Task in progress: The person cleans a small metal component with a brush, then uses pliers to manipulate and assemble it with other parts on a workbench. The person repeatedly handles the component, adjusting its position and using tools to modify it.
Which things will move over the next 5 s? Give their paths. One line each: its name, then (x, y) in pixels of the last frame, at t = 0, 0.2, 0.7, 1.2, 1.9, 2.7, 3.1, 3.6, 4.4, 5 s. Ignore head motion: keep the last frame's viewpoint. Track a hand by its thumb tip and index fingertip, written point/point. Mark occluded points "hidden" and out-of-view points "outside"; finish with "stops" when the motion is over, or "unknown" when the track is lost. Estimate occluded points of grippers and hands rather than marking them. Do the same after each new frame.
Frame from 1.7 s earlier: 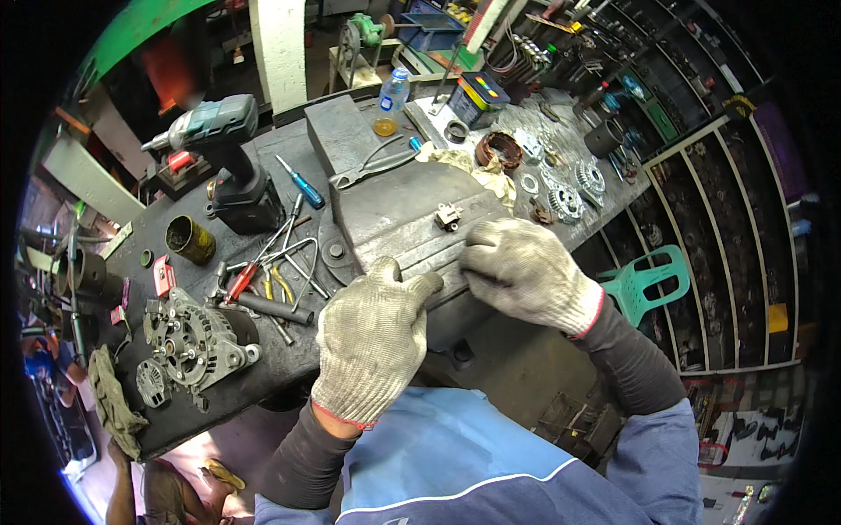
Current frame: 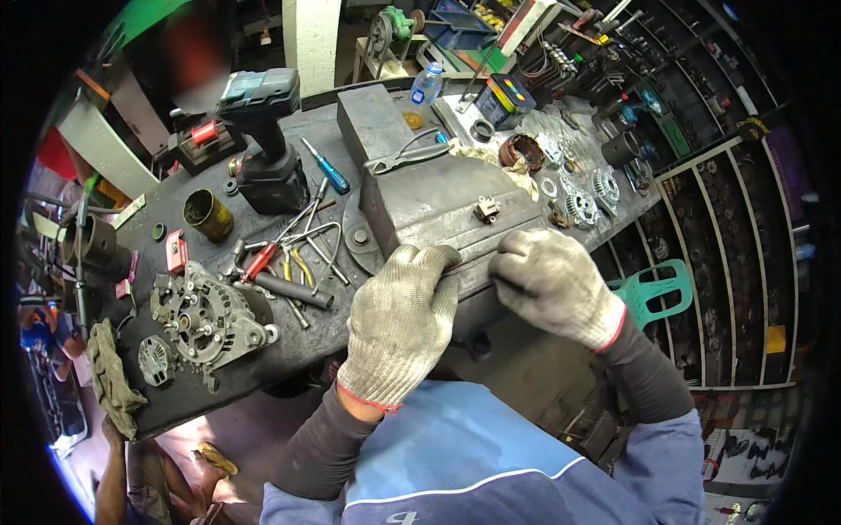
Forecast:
curled gray sandpaper strip: (473, 274) (475, 269) (479, 268) (477, 270) (478, 272) (476, 273) (486, 271) (487, 271) (496, 264) (503, 260)
right hand: (489, 297)/(492, 281) (492, 288)/(500, 271) (486, 279)/(493, 264) (488, 278)/(490, 260) (492, 274)/(493, 257) (498, 282)/(497, 264) (501, 278)/(502, 263) (496, 278)/(498, 262) (501, 277)/(500, 264) (545, 252)/(538, 244)

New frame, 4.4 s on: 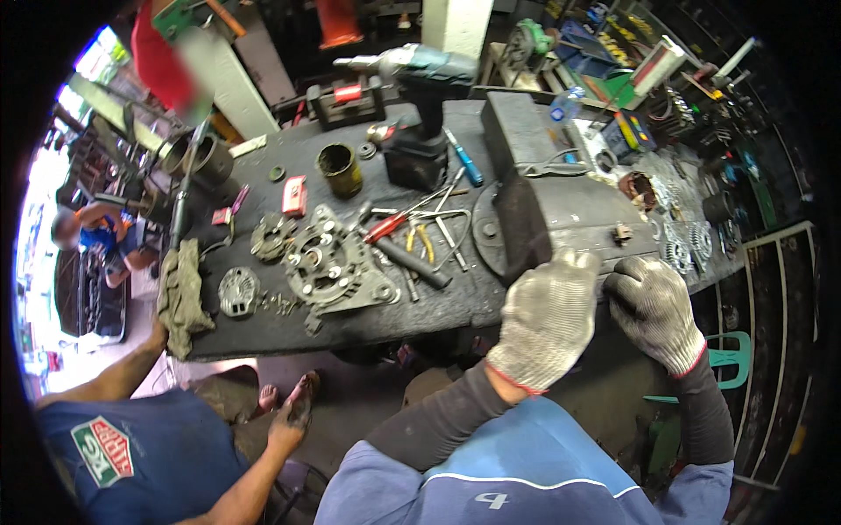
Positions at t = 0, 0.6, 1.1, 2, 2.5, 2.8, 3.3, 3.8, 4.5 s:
small metal brush holder: (622, 234) (622, 234) (622, 234) (622, 234) (622, 234) (609, 230) (616, 220) (613, 262) (641, 282)
curled gray sandpaper strip: (639, 282) (644, 279) (690, 293) (690, 293) (690, 293) (690, 293) (690, 293) (658, 237) (614, 243)
small carbon brush with copper lead: hidden (656, 277) (645, 288) (617, 279) (621, 264) (625, 254) hidden hidden hidden
left hand: (582, 283)/(590, 264) (581, 286)/(584, 268) (584, 278)/(593, 266) (612, 287)/(617, 274) (613, 262)/(621, 232) (610, 246)/(609, 217) (614, 238)/(606, 202) (610, 274)/(602, 240) (627, 296)/(622, 260)
right hand: (616, 301)/(620, 289) (658, 286)/(652, 279) (653, 293)/(643, 287) (617, 290)/(622, 277) (625, 281)/(631, 266) (625, 269)/(631, 249) (629, 257)/(638, 242) (648, 244)/(661, 228) (662, 315)/(667, 283)

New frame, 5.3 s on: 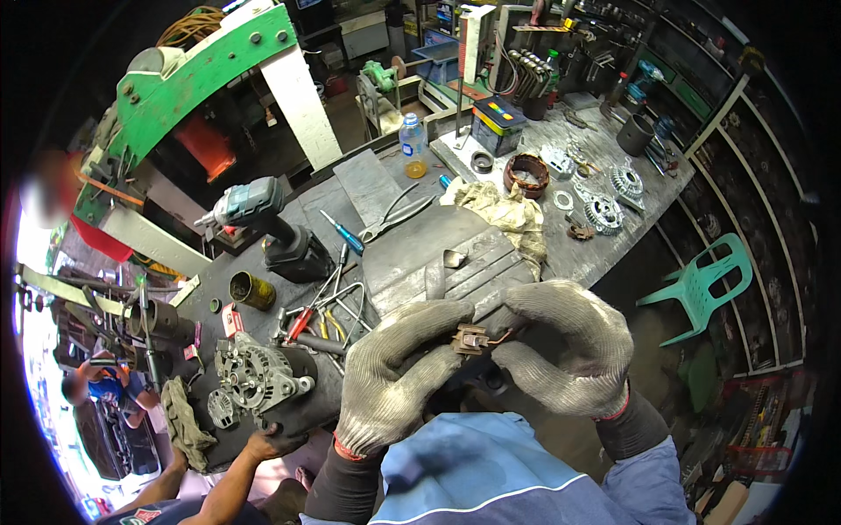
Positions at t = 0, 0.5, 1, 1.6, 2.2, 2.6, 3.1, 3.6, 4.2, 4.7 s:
small metal brush holder: (469, 341) (480, 345) (481, 340) (449, 350) hidden hidden hidden hidden hidden hidden
small carbon brush with copper lead: (491, 343) (498, 344) (497, 340) (504, 339) (490, 349) (492, 355) (483, 342) (482, 327) (495, 313) (488, 310)
left hand: (460, 354)/(457, 312) (467, 360)/(461, 317) (470, 357)/(463, 315) (442, 365)/(470, 318) (484, 364)/(476, 345) (487, 369)/(483, 348) (477, 353)/(471, 334) (476, 341)/(470, 317) (452, 317)/(421, 297) (465, 321)/(450, 304)
right hand: (502, 351)/(506, 296) (505, 353)/(506, 312) (507, 349)/(509, 312) (515, 339)/(527, 303) (505, 363)/(504, 332) (525, 338)/(518, 309) (501, 354)/(488, 329) (492, 334)/(481, 314) (503, 317)/(487, 308) (508, 322)/(499, 304)

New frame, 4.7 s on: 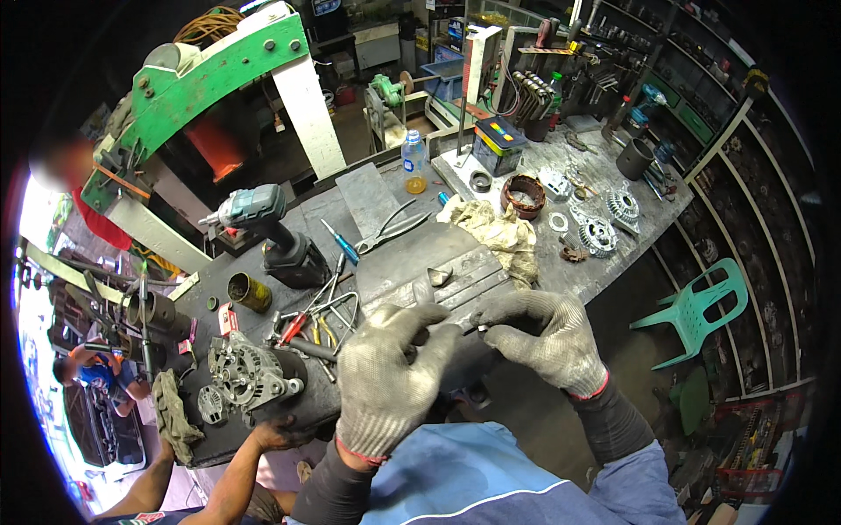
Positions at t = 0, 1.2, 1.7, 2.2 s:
curled gray sandpaper strip: (426, 287) (426, 287) (437, 290) (444, 326)
left hand: (448, 333)/(436, 317) (446, 332)/(439, 312) (439, 310)/(416, 301) (425, 382)/(422, 350)
right hand: (490, 337)/(483, 319) (487, 347)/(472, 337) (511, 337)/(499, 321) (482, 361)/(472, 356)

